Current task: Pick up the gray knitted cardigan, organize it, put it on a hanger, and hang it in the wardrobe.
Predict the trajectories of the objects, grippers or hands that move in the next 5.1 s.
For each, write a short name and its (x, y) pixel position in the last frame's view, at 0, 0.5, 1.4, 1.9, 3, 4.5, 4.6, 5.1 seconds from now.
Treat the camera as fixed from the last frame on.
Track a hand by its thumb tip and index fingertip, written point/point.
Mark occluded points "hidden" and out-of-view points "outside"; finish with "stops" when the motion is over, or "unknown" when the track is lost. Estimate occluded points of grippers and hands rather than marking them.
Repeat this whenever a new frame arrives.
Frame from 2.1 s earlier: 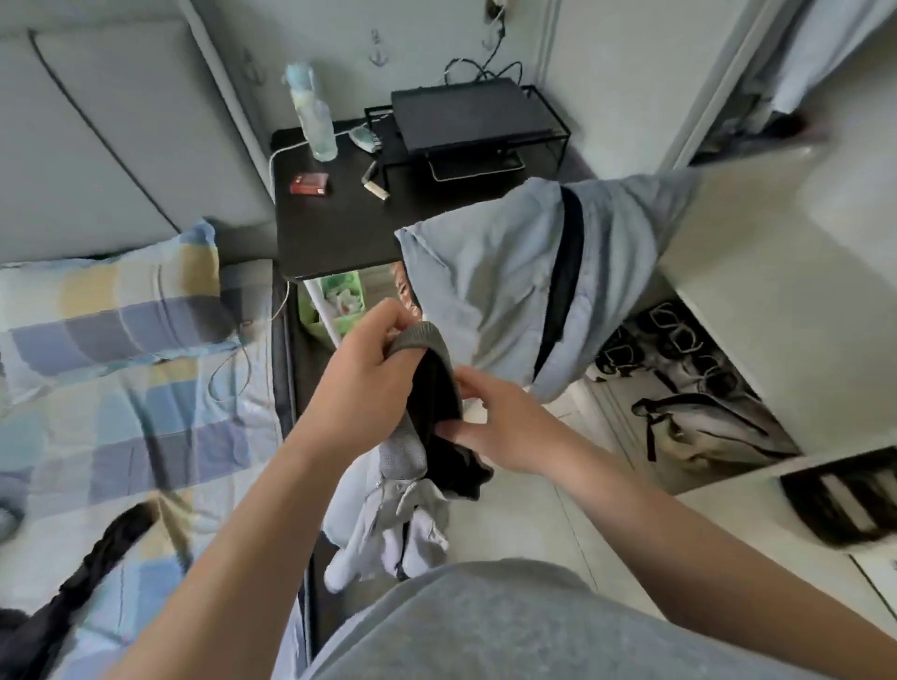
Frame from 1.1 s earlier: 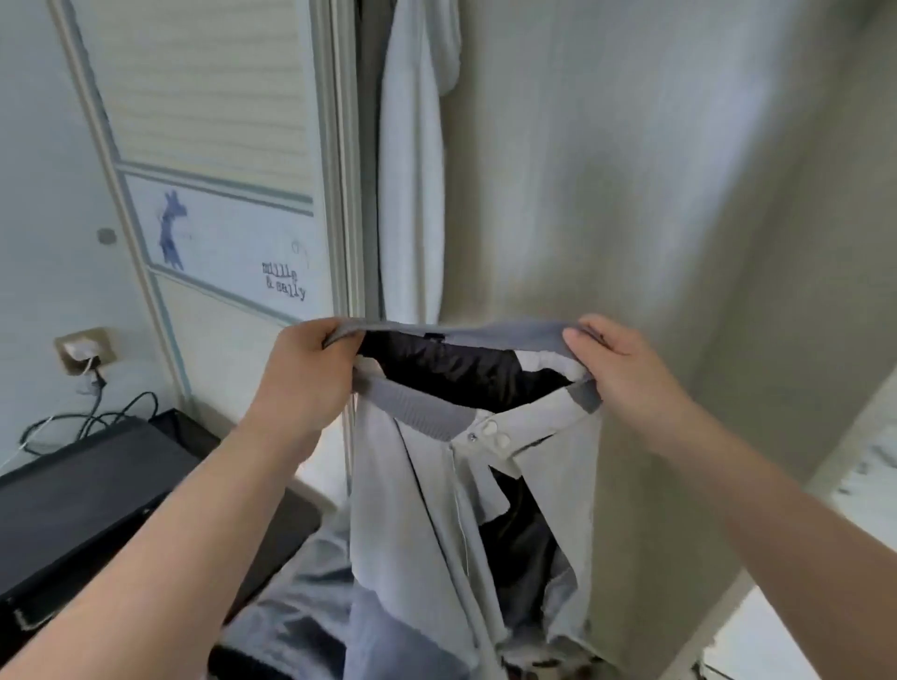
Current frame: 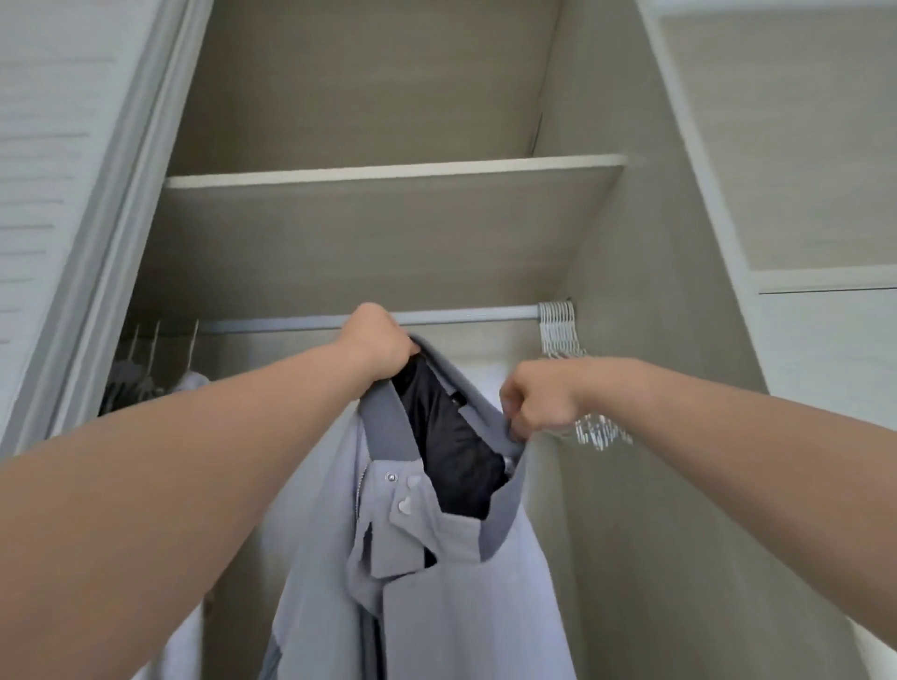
gray knitted cardigan: (428, 540) (419, 494) (387, 565) outside hidden hidden hidden hidden
white wire hanger: hidden hidden (533, 392) (624, 561) hidden hidden hidden hidden
left hand: (415, 346)/(405, 349) (418, 362)/(405, 368) (354, 392)/(370, 395) (362, 407)/(369, 428) unknown
right hand: (518, 426)/(520, 424) (573, 351)/(565, 344) (566, 389)/(568, 389) (632, 414)/(629, 455) unknown

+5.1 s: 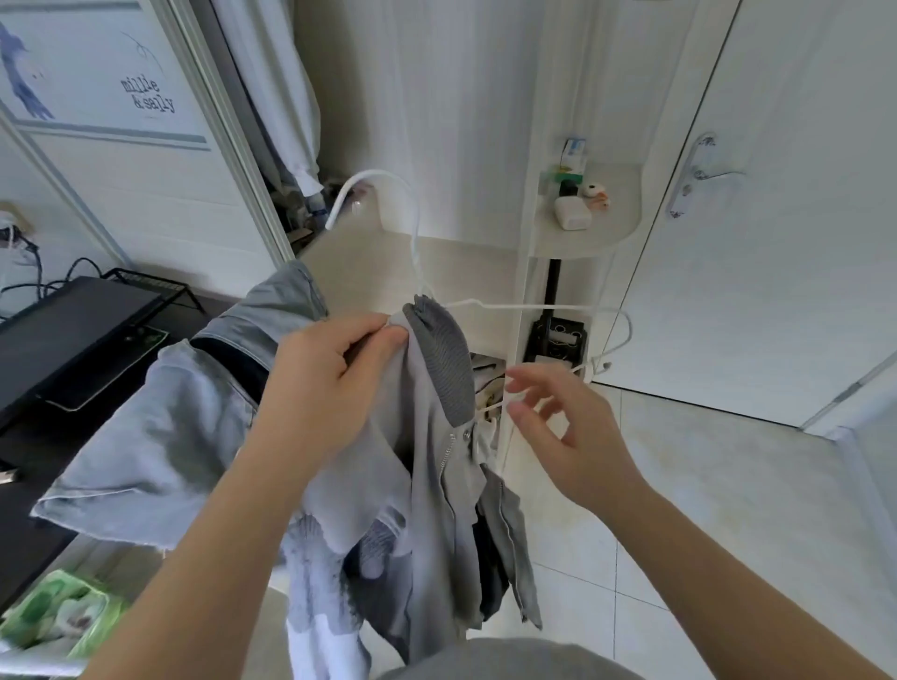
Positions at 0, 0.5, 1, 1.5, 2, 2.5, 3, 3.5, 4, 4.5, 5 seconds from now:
gray knitted cardigan: (406, 505) (410, 519) (390, 531) (430, 532) (470, 508) (473, 477) (471, 498) (449, 478) (519, 443) (477, 435) (365, 267)
white wire hanger: (455, 329) (426, 386) (403, 431) (405, 392) (416, 373) (443, 358) (442, 388) (429, 377) (510, 297) (444, 184) outside
left hand: (393, 327)/(382, 365) (392, 377)/(394, 416) (362, 416)/(372, 437) (392, 425)/(387, 467) (394, 381)/(404, 388) (417, 372)/(430, 372) (357, 378)/(363, 393) (366, 363)/(371, 380) (451, 380)/(445, 358) (442, 375)/(437, 365) (323, 181)/(311, 186)
right hand: (517, 400)/(505, 375) (443, 478)/(440, 471) (521, 457)/(513, 463) (498, 388)/(502, 401) (446, 481)/(437, 473) (485, 369)/(504, 386) (520, 368)/(516, 390) (541, 400)/(556, 418) (579, 359)/(569, 379) (443, 285)/(443, 282) (322, 76)/(343, 97)

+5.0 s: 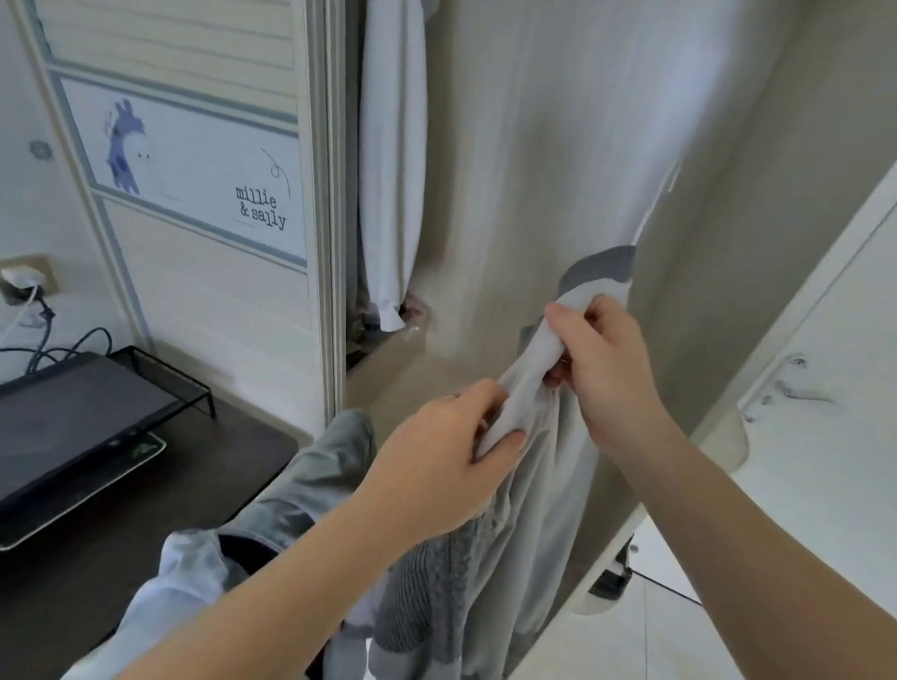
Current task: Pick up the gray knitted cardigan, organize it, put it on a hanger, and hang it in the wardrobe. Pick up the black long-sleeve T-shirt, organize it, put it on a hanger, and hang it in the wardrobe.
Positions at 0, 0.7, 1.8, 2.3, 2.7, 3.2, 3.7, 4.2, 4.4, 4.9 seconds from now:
gray knitted cardigan: (505, 505) (509, 143) (601, 23) (559, 32) (474, 18) (427, 24) (456, 73) hidden hidden hidden
white wire hanger: (649, 217) outside outside outside outside outside outside hidden hidden hidden
left hand: (524, 431)/(508, 436) (535, 41)/(506, 35) outside outside outside outside outside outside unknown
right hand: (552, 302)/(567, 327) outside outside outside unknown

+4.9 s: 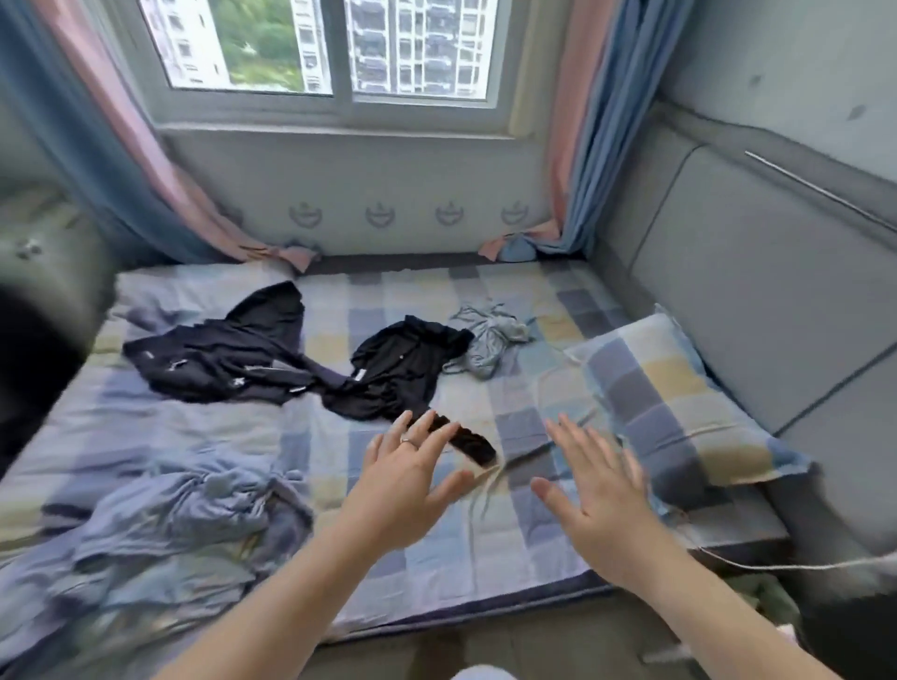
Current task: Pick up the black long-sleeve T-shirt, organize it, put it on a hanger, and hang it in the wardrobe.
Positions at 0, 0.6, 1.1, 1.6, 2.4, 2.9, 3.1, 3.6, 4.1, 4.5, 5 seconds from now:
black long-sleeve T-shirt: (395, 372) (395, 372) (395, 372) (396, 376) (377, 431) (357, 440) (370, 459) (378, 446) (419, 413) (482, 398) (485, 369)
left hand: (467, 468)/(457, 419) (365, 412)/(355, 399) (392, 441)/(391, 418) (407, 413)/(411, 404) (343, 504)/(343, 496) (372, 466)/(369, 464) (340, 456)/(348, 452) (363, 355)/(376, 367) (374, 321)/(376, 342) (441, 302)/(434, 312) (501, 350)/(480, 340)
right hand: (541, 475)/(549, 414) (424, 395)/(430, 373) (420, 422)/(423, 403) (424, 397)/(427, 393) (406, 440)/(412, 440) (376, 426)/(380, 428) (387, 410)/(395, 412) (404, 380)/(406, 380) (472, 353)/(467, 356) (497, 284)/(498, 304) (513, 257)/(505, 259)

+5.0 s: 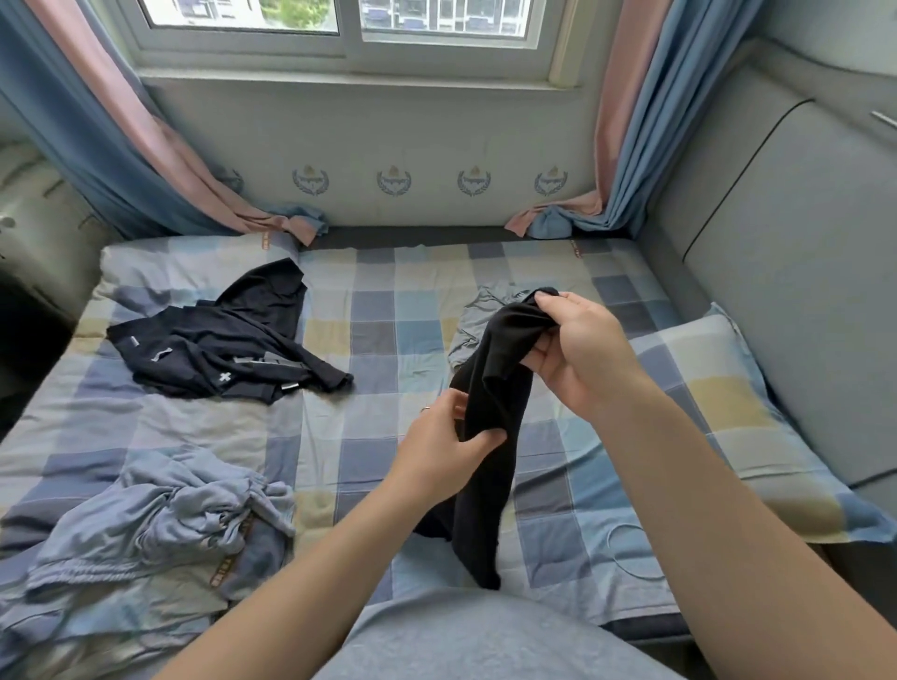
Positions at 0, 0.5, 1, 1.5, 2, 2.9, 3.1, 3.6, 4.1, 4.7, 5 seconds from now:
black long-sleeve T-shirt: (491, 428) (463, 422) (412, 458) (431, 438) (440, 435) (454, 463) (429, 469) (416, 456) (434, 452) (521, 451) (489, 436)
left hand: (507, 429)/(481, 404) (405, 385)/(424, 397) (416, 310)/(441, 334) (395, 279)/(418, 298) (356, 296)/(365, 290) (420, 410)/(419, 444) (404, 390)/(390, 431) (395, 327)/(421, 350) (370, 322)/(389, 326) (484, 459)/(477, 436) (382, 431)/(403, 425)
right hand: (535, 298)/(522, 302) (566, 292)/(560, 300) (511, 363)/(513, 356) (422, 439)/(424, 444) (522, 433)/(511, 447) (520, 348)/(494, 351) (532, 356)/(513, 360) (420, 465)/(427, 439) (503, 409)/(500, 434) (546, 305)/(525, 324) (576, 297)/(555, 319)

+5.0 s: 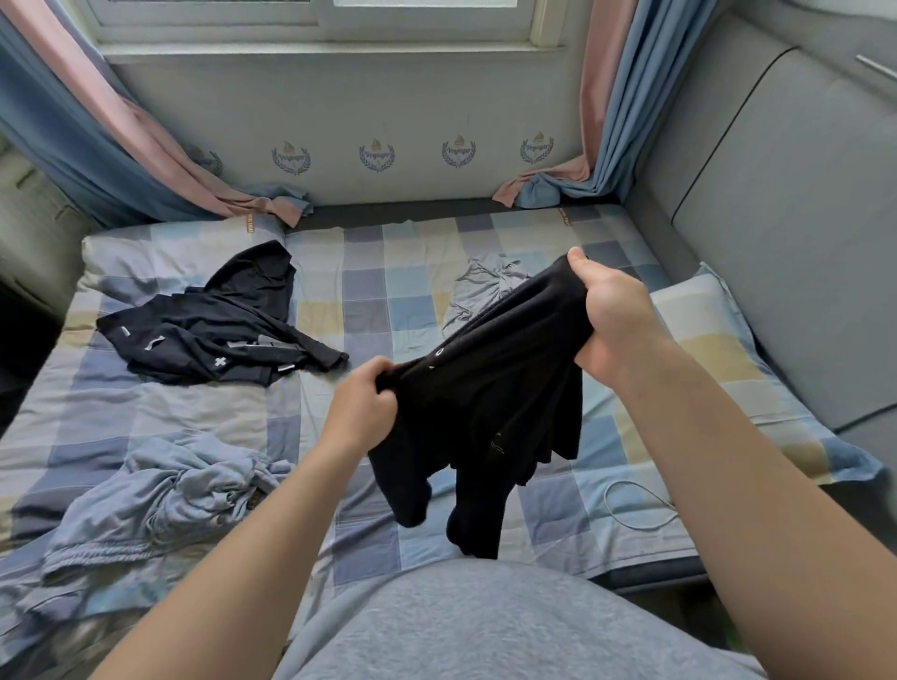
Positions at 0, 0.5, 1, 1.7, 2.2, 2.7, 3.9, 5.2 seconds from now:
black long-sleeve T-shirt: (484, 393) (499, 399) (466, 408) (409, 431) (481, 404) (437, 424) (445, 449) (403, 349)
left hand: (380, 396)/(399, 388) (481, 397)/(470, 369) (406, 332)/(431, 341) (367, 316)/(371, 322) (442, 412)/(443, 417) (414, 335)/(430, 346) (388, 370)/(388, 387) (300, 199)/(311, 216)
right hand: (562, 249)/(542, 273) (523, 243)/(495, 282) (546, 301)/(547, 295) (443, 384)/(437, 386) (494, 334)/(484, 325) (481, 417)/(486, 411) (519, 388)/(518, 384) (584, 225)/(596, 259)

